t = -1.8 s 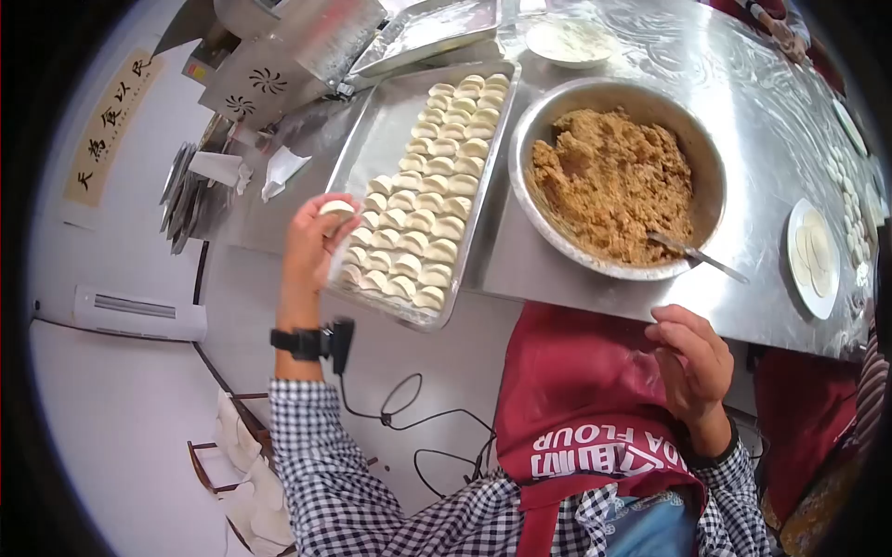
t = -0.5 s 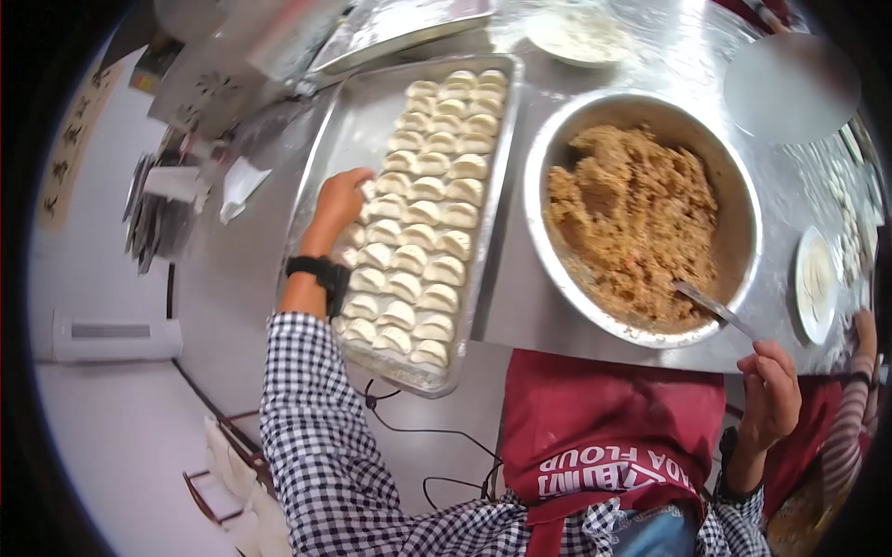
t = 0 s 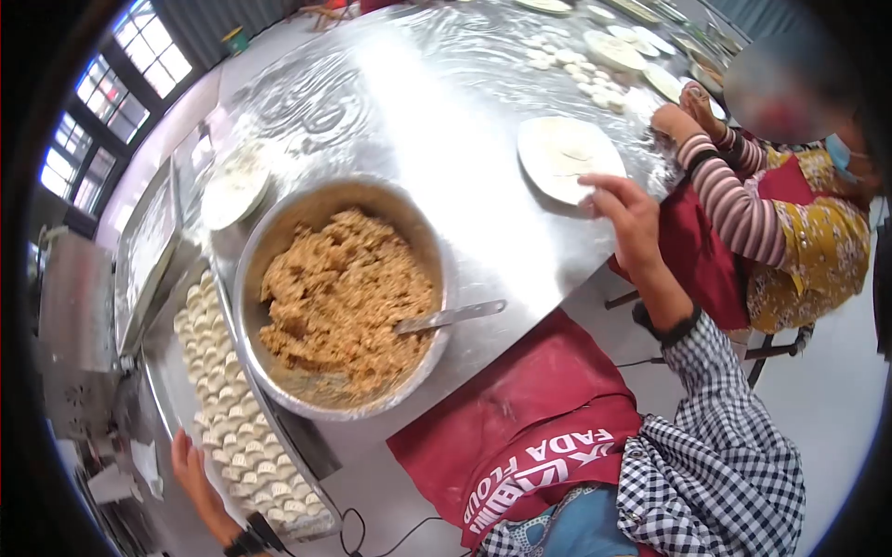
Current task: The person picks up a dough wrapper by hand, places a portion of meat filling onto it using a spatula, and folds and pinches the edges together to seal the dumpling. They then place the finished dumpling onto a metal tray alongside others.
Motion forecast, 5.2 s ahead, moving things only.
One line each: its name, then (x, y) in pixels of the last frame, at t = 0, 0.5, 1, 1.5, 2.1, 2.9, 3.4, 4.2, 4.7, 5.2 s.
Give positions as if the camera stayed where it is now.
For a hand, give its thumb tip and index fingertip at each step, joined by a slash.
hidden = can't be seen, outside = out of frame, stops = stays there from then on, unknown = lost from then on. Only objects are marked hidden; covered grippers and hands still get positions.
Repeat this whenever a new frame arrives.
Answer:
round dough wrapper: hidden (577, 145) (570, 148) (571, 148) (549, 161) (387, 445) (391, 445) (378, 450) (361, 432) (351, 431)
flat metal spatula: (450, 316) (450, 316) (450, 316) (450, 316) (450, 316) (421, 316) (414, 297) (412, 321) (389, 401) (415, 387)
portion of meat filling: hidden hidden hidden hidden hidden hidden hidden (362, 389) (342, 433) (352, 431)
left hand: (192, 448)/(180, 432) (289, 515)/(285, 493) (354, 481)/(353, 459) (370, 473)/(369, 451) (405, 428)/(389, 375) (385, 439)/(375, 413) (387, 442)/(381, 420) (357, 454)/(356, 433) (315, 440)/(333, 402) (314, 443)/(332, 406)
right hand: (596, 195)/(586, 182) (572, 135)/(571, 129) (575, 139)/(573, 136) (573, 134)/(571, 132) (547, 146)/(539, 123) (435, 326)/(423, 320) (421, 298)/(409, 295) (407, 309)/(398, 307) (442, 391)/(421, 385) (471, 385)/(451, 382)

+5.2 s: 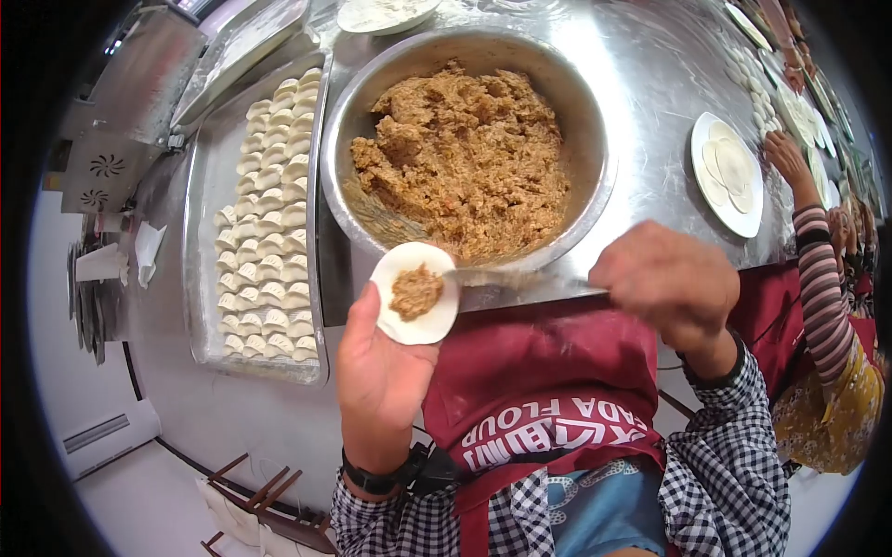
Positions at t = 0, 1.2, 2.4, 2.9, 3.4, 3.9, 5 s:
round dough wrapper: (414, 292) (441, 318) (451, 316) (448, 318) (446, 317) (443, 317) (526, 356)
flat metal spatula: (527, 280) (550, 240) (508, 305) (527, 267) (542, 255) (522, 297) (562, 226)
portion of meat filling: (415, 292) (442, 314) (450, 312) (448, 311) (445, 312) (442, 312) (527, 355)
left hand: (364, 285)/(406, 253) (401, 305)/(427, 280) stops
right hand: (614, 311)/(604, 295) (580, 237)/(569, 228) (580, 329)/(568, 313) (594, 300)/(585, 283) (591, 259)/(577, 245) (577, 308)/(563, 295) (566, 371)/(568, 363)

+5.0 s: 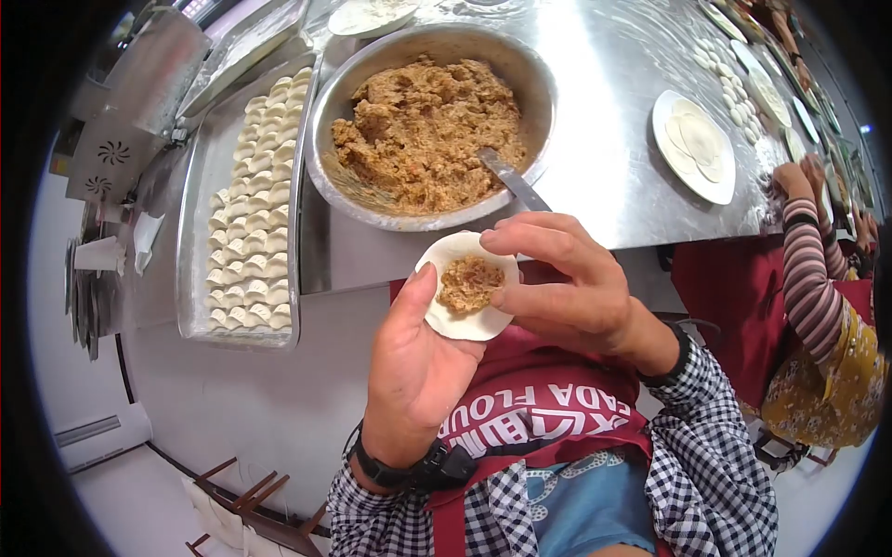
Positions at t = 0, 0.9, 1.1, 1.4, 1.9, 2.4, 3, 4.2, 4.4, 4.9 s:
round dough wrapper: (468, 285) (536, 340) (542, 340) (551, 346) (538, 353) (545, 365) (543, 371) (559, 369) (545, 378) (537, 364)
portion of meat filling: (470, 284) (530, 329) (547, 341) (560, 343) (538, 355) (546, 359) (545, 363) hidden hidden hidden
left hand: (416, 266)/(460, 238) (546, 345)/(552, 294) (553, 362)/(553, 307) (566, 371)/(551, 311) (555, 360)/(538, 310) (574, 387)/(536, 302) (570, 382)/(537, 308) (576, 388)/(553, 306) (576, 381)/(557, 300) (562, 372)/(547, 301)
right hand: (515, 306)/(509, 286) (563, 329)/(581, 324) (595, 327)/(615, 310) (583, 359)/(607, 325) (566, 351)/(594, 333) (567, 359)/(588, 335) (564, 364)/(590, 345) (567, 384)/(579, 355) (560, 383)/(575, 366) (551, 363)/(569, 349)

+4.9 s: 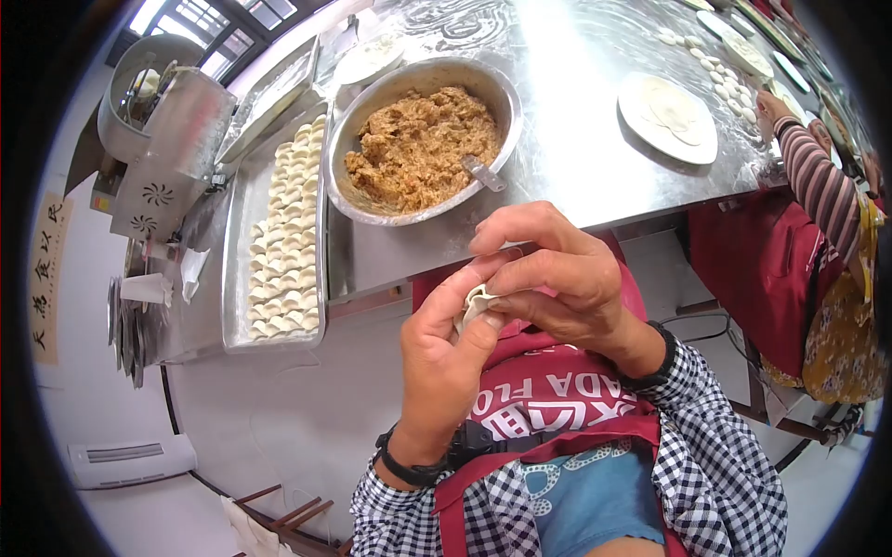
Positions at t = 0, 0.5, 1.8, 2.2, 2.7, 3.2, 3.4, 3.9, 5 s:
round dough wrapper: (477, 304) (472, 296) (498, 284) (473, 275) (477, 284) (489, 275) (474, 279) (479, 286) (500, 286)
left hand: (502, 311)/(489, 254) (498, 305)/(486, 248) (502, 300)/(491, 250) (490, 282)/(479, 241) (497, 287)/(485, 247) (488, 284)/(480, 244) (493, 283)/(482, 243) (487, 291)/(466, 237) (491, 286)/(494, 244)
right hand: (490, 303)/(495, 282) (491, 298)/(498, 277) (493, 289)/(500, 272) (491, 280)/(496, 266) (491, 278)/(495, 267) (487, 281)/(492, 264) (488, 278)/(494, 268) (489, 288)/(489, 273) (499, 281)/(497, 269)

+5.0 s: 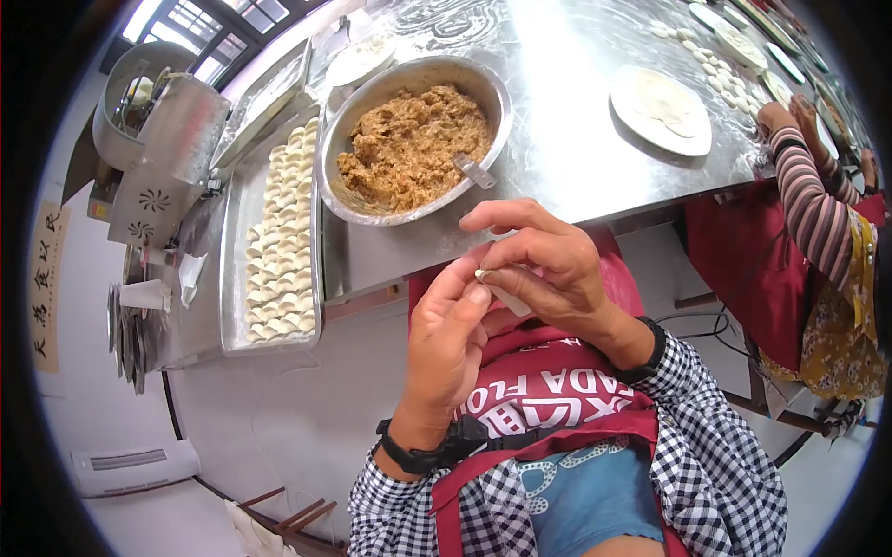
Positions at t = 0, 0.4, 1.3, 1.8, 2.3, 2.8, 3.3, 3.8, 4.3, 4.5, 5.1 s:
round dough wrapper: (491, 284) (489, 290) (512, 308) (502, 283) (479, 296) (478, 294) (481, 286) (481, 297) (470, 294) (482, 284) (474, 308)
left hand: (480, 284)/(484, 242) (459, 277)/(488, 252) (437, 275)/(494, 256) (439, 276)/(488, 253) (460, 276)/(493, 249) (460, 273)/(485, 244) (453, 267)/(482, 238) (447, 261)/(479, 228) (436, 261)/(466, 225) (442, 260)/(472, 233) (445, 271)/(480, 241)
right hand: (489, 279)/(486, 268) (486, 291)/(482, 276) (488, 306)/(487, 291) (489, 293)/(480, 280) (489, 301)/(478, 282) (487, 285)/(482, 273) (485, 287)/(487, 275) (481, 297)/(481, 274) (469, 291)/(470, 268) (475, 298)/(473, 263) (483, 306)/(474, 279)

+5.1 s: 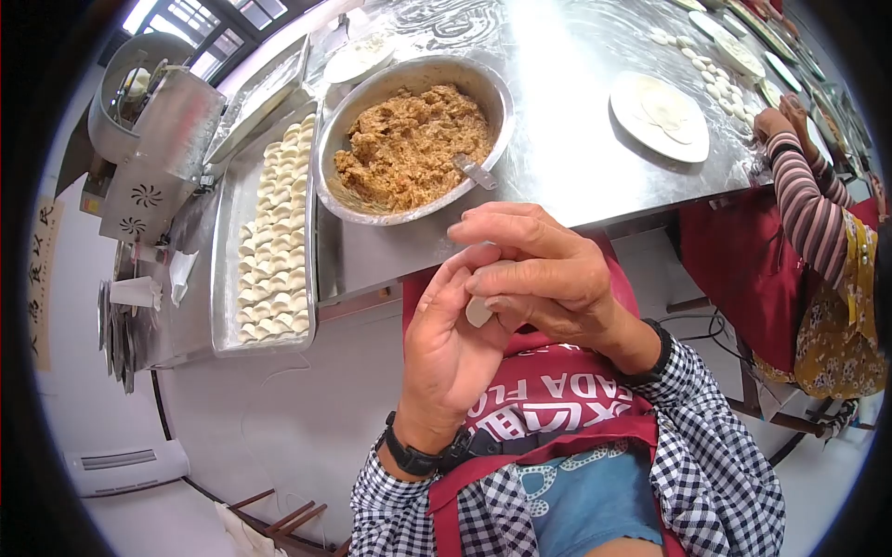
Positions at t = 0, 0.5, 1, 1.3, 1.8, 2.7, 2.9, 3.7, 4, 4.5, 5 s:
round dough wrapper: (479, 309) (489, 299) (505, 296) (508, 299) (510, 314) (512, 300) (522, 288) (505, 290) (510, 281) stops
left hand: (450, 271)/(485, 242) (448, 262)/(500, 244) (466, 254)/(528, 249) (482, 254)/(539, 255) (491, 254)/(536, 248) (478, 249)/(534, 247) (466, 241)/(527, 237) (437, 234)/(506, 218) (435, 231)/(510, 223) (436, 239)/(504, 236) (438, 247)/(500, 235)
right hand: (489, 307)/(481, 279) (505, 297)/(497, 282) (514, 321)/(506, 301) (516, 322)/(513, 303) (518, 324)/(512, 308) (527, 319)/(510, 294) (521, 308)/(505, 278) (500, 293)/(505, 260) (509, 313)/(504, 246) (504, 307)/(517, 243) (512, 284)/(548, 263)

